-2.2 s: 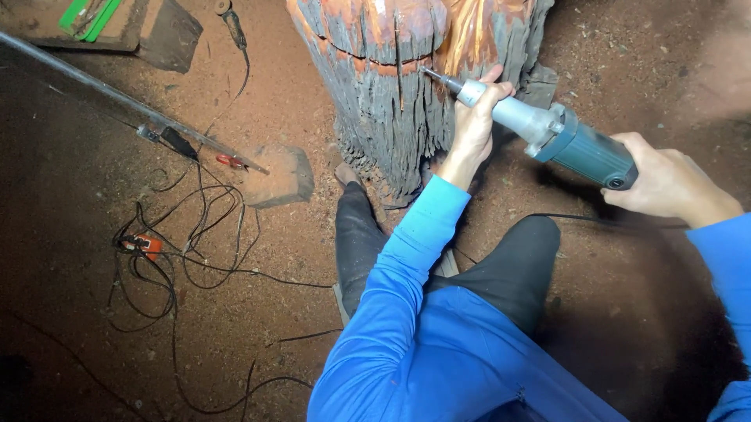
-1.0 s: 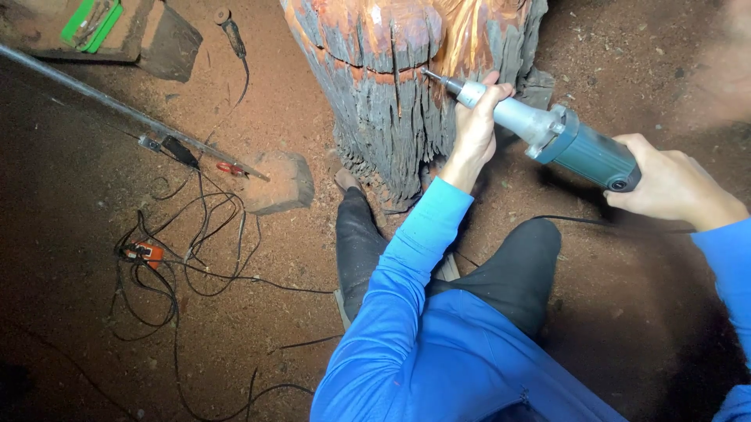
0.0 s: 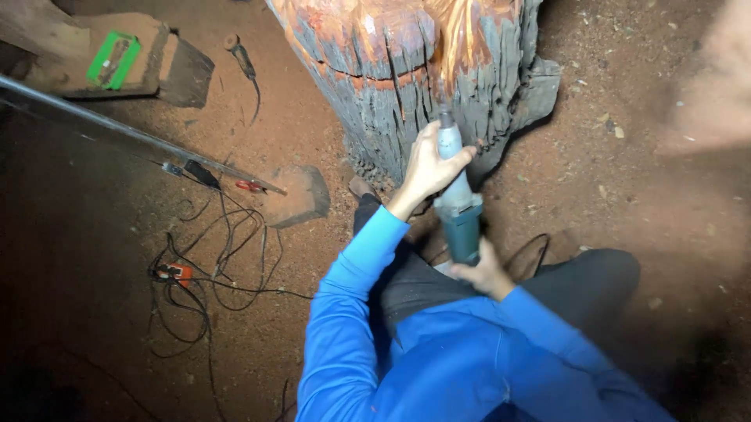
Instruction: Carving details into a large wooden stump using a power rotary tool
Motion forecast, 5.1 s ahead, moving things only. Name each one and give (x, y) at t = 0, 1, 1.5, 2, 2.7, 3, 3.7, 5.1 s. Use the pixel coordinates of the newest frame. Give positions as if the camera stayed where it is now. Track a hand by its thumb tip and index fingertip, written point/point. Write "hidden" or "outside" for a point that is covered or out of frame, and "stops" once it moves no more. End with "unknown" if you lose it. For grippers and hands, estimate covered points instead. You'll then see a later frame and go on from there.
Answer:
teal and silver die grinder: (458, 204) (437, 205) stops
left hand: (474, 156)/(459, 130) (455, 149)/(439, 133) (454, 152)/(439, 134) (450, 152)/(437, 136) (453, 148)/(438, 131) (453, 147)/(437, 132) (449, 149)/(437, 132) (456, 150)/(437, 134)
right hand: (449, 267)/(460, 243) (424, 274)/(429, 258) (423, 274)/(424, 260) stops

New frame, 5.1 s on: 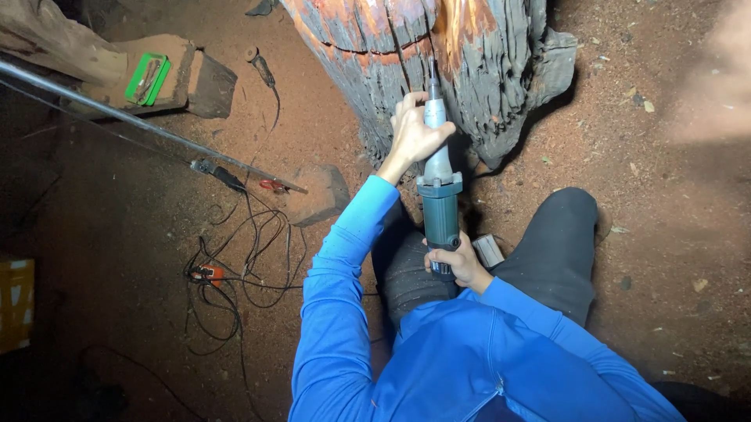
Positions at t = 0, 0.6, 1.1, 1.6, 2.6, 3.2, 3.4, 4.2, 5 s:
teal and silver die grinder: (439, 185) (439, 184) (481, 217) (477, 211) (429, 179) (429, 181) (429, 183) (428, 184) (429, 172)
left hand: (456, 128)/(438, 116) (454, 126)/(438, 114) (509, 163)/(507, 161) (494, 157)/(493, 155) (442, 122)/(421, 114) (438, 125)/(425, 122) (438, 126)/(425, 123) (437, 128)/(424, 125) (438, 115)/(428, 106)
right hand: (429, 252)/(431, 239) (426, 250)/(423, 239) (458, 277)/(454, 259) (461, 273)/(456, 255) (421, 246)/(415, 234) (424, 251)/(418, 232) (423, 252)/(417, 233) (423, 252)/(417, 233) (424, 243)/(419, 220)

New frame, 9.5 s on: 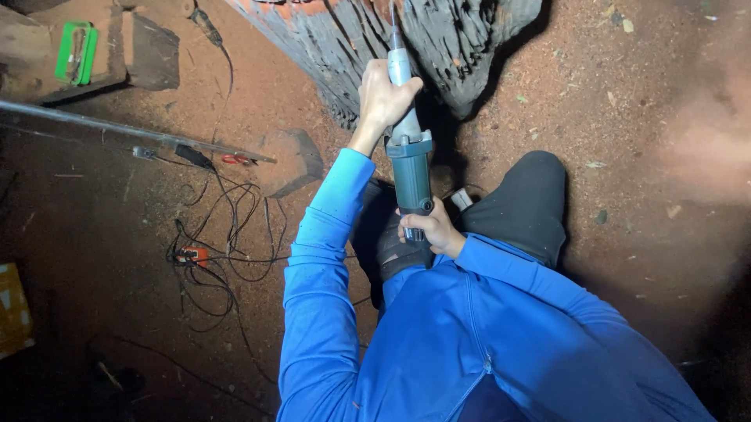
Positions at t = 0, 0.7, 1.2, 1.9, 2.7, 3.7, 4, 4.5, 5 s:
teal and silver die grinder: (408, 147) (411, 146) (416, 146) (415, 144) (421, 147) (426, 152) stops
left hand: (416, 81)/(393, 72) (416, 78)/(391, 58) (418, 80)/(405, 77) (418, 67)/(420, 60) (418, 73)/(418, 73) (422, 82)/(422, 78) (422, 80)/(409, 65) (424, 80)/(425, 84) (428, 77)/(420, 75)
right hand: (407, 221)/(403, 205) (411, 221)/(409, 196) (416, 222)/(413, 204) (420, 222)/(416, 199) (428, 224)/(422, 200) (434, 226)/(429, 204) stops

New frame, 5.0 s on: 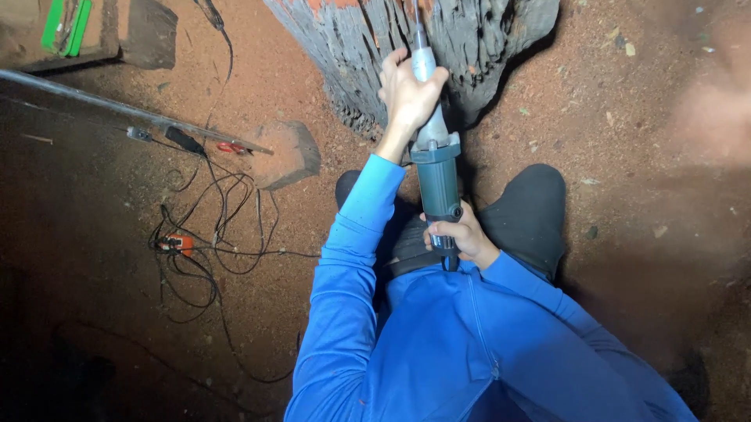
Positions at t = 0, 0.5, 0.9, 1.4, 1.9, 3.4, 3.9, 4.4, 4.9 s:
teal and silver die grinder: (435, 150) (434, 147) (433, 148) (433, 150) (435, 149) (426, 143) (421, 139) stops
left hand: (441, 72)/(430, 69) (442, 70)/(432, 71) (439, 71)/(422, 62) (441, 75)/(431, 73) (443, 77)/(435, 81) (432, 67)/(424, 75) (427, 60)/(415, 62) stops
right hand: (435, 229)/(430, 206) (435, 227)/(429, 205) (435, 228)/(427, 206) (433, 230)/(425, 208) (432, 228)/(426, 207) (425, 222)/(421, 201) stops

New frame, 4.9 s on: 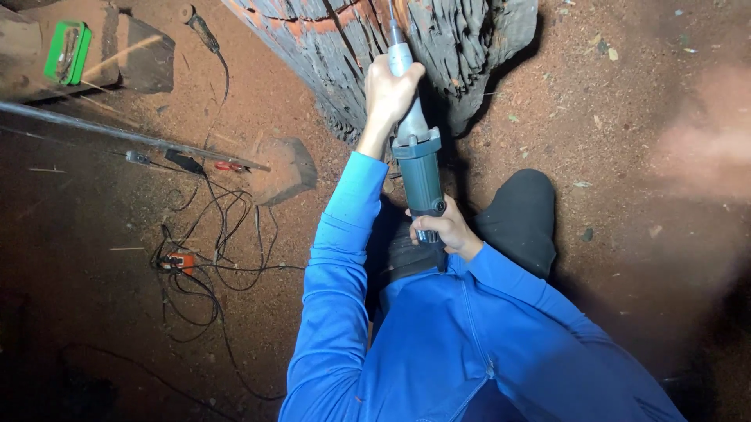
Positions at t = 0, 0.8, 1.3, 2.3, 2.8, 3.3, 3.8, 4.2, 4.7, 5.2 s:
teal and silver die grinder: (417, 145) (416, 143) (412, 143) (416, 141) (415, 142) (418, 142) (419, 143) (416, 135) (421, 125) (447, 142)
left hand: (416, 68)/(407, 71) (416, 66)/(409, 75) (409, 62)/(396, 55) (416, 63)/(411, 76) (416, 65)/(409, 74) (418, 65)/(409, 66) (417, 63)/(415, 73) (415, 57)/(415, 66) (410, 48)/(413, 56) (431, 64)/(429, 65)
right hand: (420, 224)/(415, 205) (420, 223)/(415, 202) (419, 223)/(414, 196) (419, 224)/(415, 204) (419, 224)/(417, 199) (421, 223)/(419, 199) (422, 223)/(423, 196) (423, 220)/(423, 195) (436, 211)/(433, 184) (475, 237)/(484, 165)

